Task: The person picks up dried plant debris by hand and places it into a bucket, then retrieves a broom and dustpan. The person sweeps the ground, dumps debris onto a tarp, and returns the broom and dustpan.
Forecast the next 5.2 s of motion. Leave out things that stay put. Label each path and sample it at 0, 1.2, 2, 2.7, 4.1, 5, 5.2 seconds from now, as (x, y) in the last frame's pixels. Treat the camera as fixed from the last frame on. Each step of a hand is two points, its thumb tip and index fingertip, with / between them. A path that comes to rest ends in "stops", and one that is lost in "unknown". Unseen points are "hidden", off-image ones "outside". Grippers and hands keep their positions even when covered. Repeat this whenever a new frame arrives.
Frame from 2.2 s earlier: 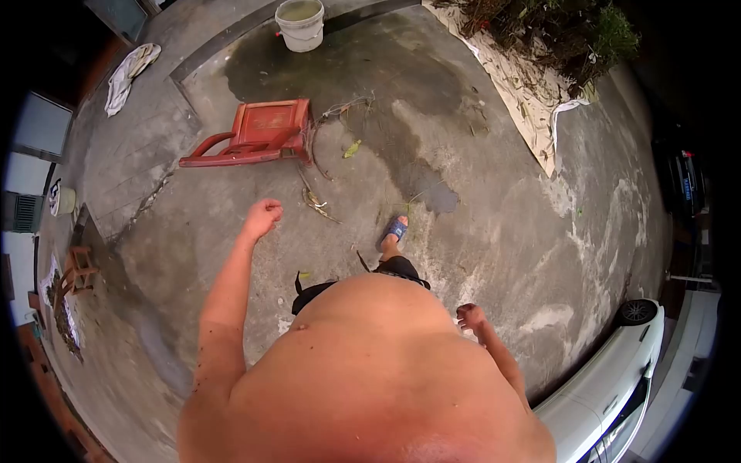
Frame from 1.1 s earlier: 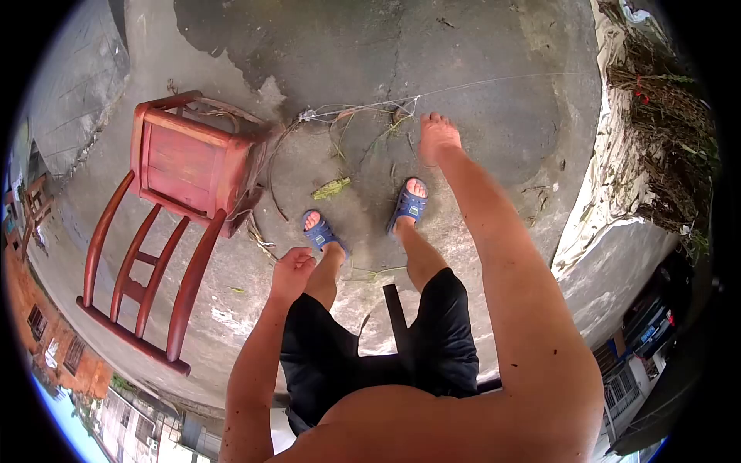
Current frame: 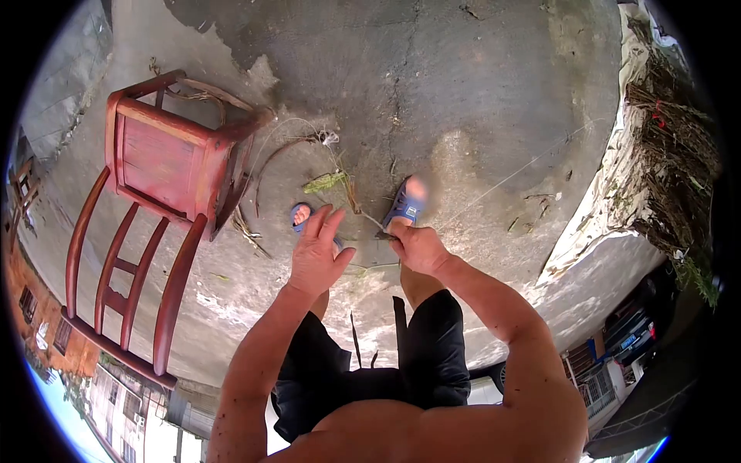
bundle of dried plant stalks and string: (353, 197) (202, 420) (167, 389) (180, 380) (232, 319) (217, 383) (199, 403)
left hand: (350, 247)/(338, 217) (197, 419)/(200, 415) (177, 419)/(179, 415) (187, 414)/(189, 411) (215, 324)/(217, 323) (184, 383)/(185, 378) (183, 403)/(184, 399)
right hand: (394, 244)/(399, 236) (462, 407)/(469, 399) (265, 448)/(270, 441) (277, 421)/(283, 416) (216, 296)/(219, 291) (220, 417)/(224, 415) (194, 443)/(195, 437)

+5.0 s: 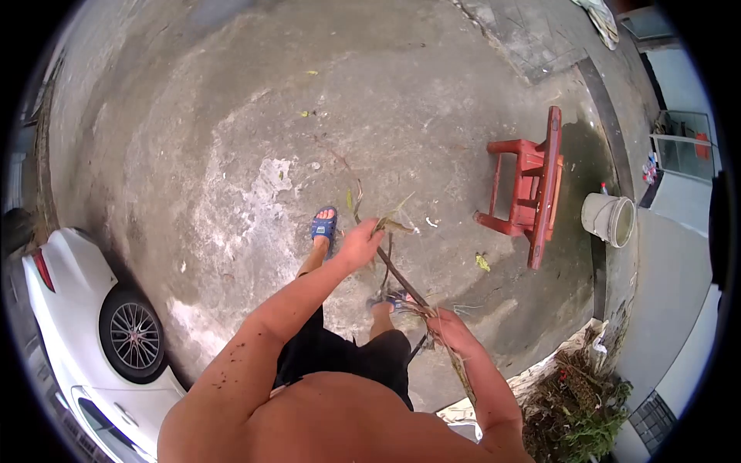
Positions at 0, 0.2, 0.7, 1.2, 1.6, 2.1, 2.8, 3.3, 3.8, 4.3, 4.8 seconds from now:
bundle of dried plant stalks and string: (408, 284) (384, 284) (189, 83) outside hidden hidden hidden hidden hidden hidden hidden
left hand: (380, 233)/(379, 231) (357, 243)/(354, 241) (168, 107)/(179, 118) unknown
right hand: (429, 321)/(425, 323) (433, 327)/(423, 319) (247, 32)/(261, 40) outside unknown

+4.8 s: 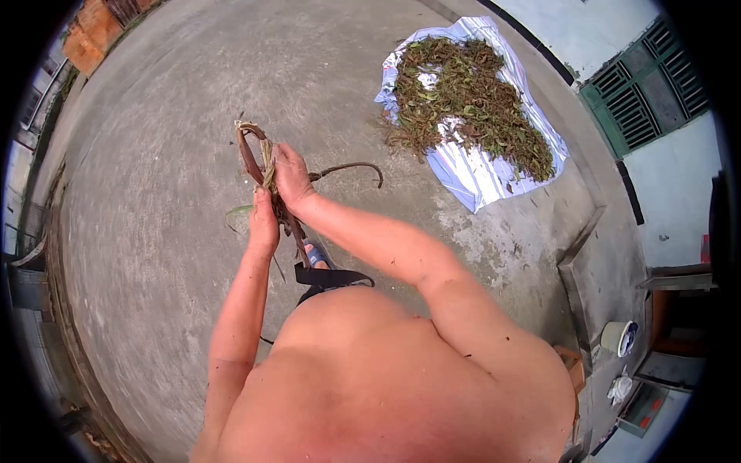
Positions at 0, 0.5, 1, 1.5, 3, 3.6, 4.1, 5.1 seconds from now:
bundle of dried plant stalks and string: (265, 179) (270, 24) outside outside outside outside outside outside
left hand: (260, 189)/(273, 183) (270, 24)/(272, 32) outside outside outside outside outside outside
right hand: (276, 147)/(271, 159) (283, 19)/(278, 22) outside outside outside outside outside outside

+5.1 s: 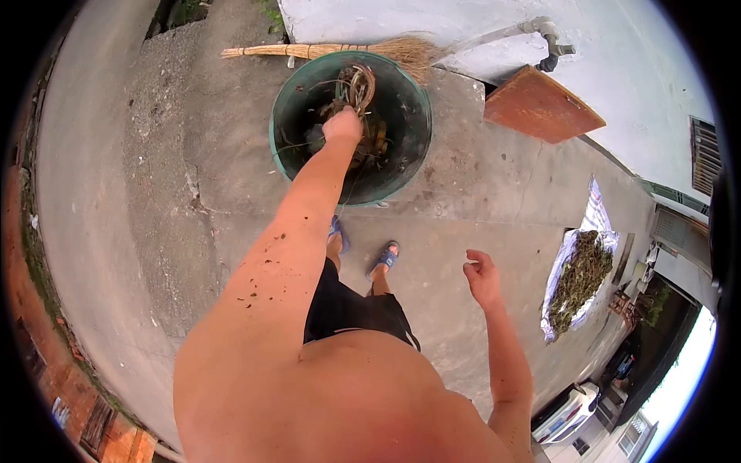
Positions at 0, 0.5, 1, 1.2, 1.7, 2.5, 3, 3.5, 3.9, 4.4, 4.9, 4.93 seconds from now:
bundle of dried plant stalks and string: (353, 95) (363, 102) (393, 149) (393, 149) hidden hidden hidden hidden hidden hidden hidden hidden
left hand: (356, 121)/(345, 117) (359, 128)/(350, 119) (405, 153)/(387, 146) (445, 263)/(429, 249) (508, 310)/(504, 307) (547, 370)/(546, 368) (563, 378)/(563, 376) (559, 388)/(558, 387) (566, 382)/(566, 382) (578, 385)/(577, 384) (583, 376)/(583, 376) (586, 376)/(585, 376)
right hand: (467, 267)/(470, 254) (429, 382)/(429, 378) (402, 402)/(402, 399) (423, 413)/(422, 409) (430, 423)/(430, 421) (485, 433)/(483, 432) (500, 425)/(499, 424) (520, 429)/(519, 429) (532, 421)/(530, 421) (539, 417)/(538, 417) (563, 407)/(562, 407) (563, 406)/(562, 406)

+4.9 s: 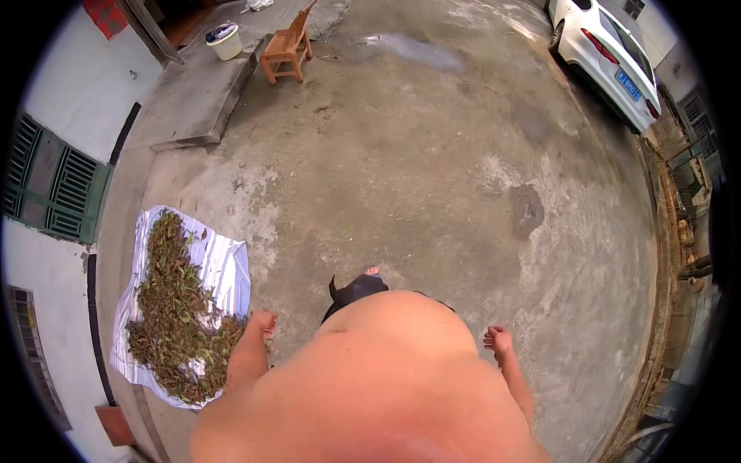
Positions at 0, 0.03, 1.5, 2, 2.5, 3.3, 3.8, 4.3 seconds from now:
left hand: (279, 315)/(277, 320) (284, 294)/(282, 298) outside/(442, 1) (430, 3)/(430, 4) outside outside outside outside
right hand: (490, 331)/(489, 330) (486, 329)/(485, 329) (529, 74)/(529, 74) (513, 12)/(512, 13) (511, 18)/(512, 21) outside outside outside

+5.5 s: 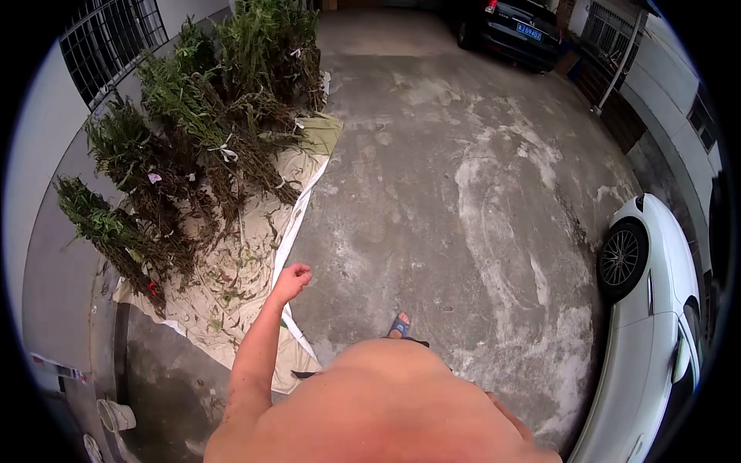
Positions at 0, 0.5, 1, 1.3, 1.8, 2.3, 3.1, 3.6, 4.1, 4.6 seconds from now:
left hand: (308, 281)/(306, 278) (289, 263)/(288, 266) (342, 70)/(341, 72) (339, 97)/(337, 98) (339, 40)/(339, 41) (341, 47)/(341, 48) (316, 25)/(316, 26) (300, 32)/(300, 32) (271, 22)/(270, 24) (251, 23)/(250, 25)
right hand: (475, 396)/(474, 397) (463, 164)/(463, 166) (451, 154)/(451, 156) (436, 71)/(436, 73) (412, 63)/(412, 65) (400, 31)/(400, 31) (366, 27)/(366, 27) (326, 14)/(325, 14) (310, 19)/(310, 18) (268, 17)/(269, 18)

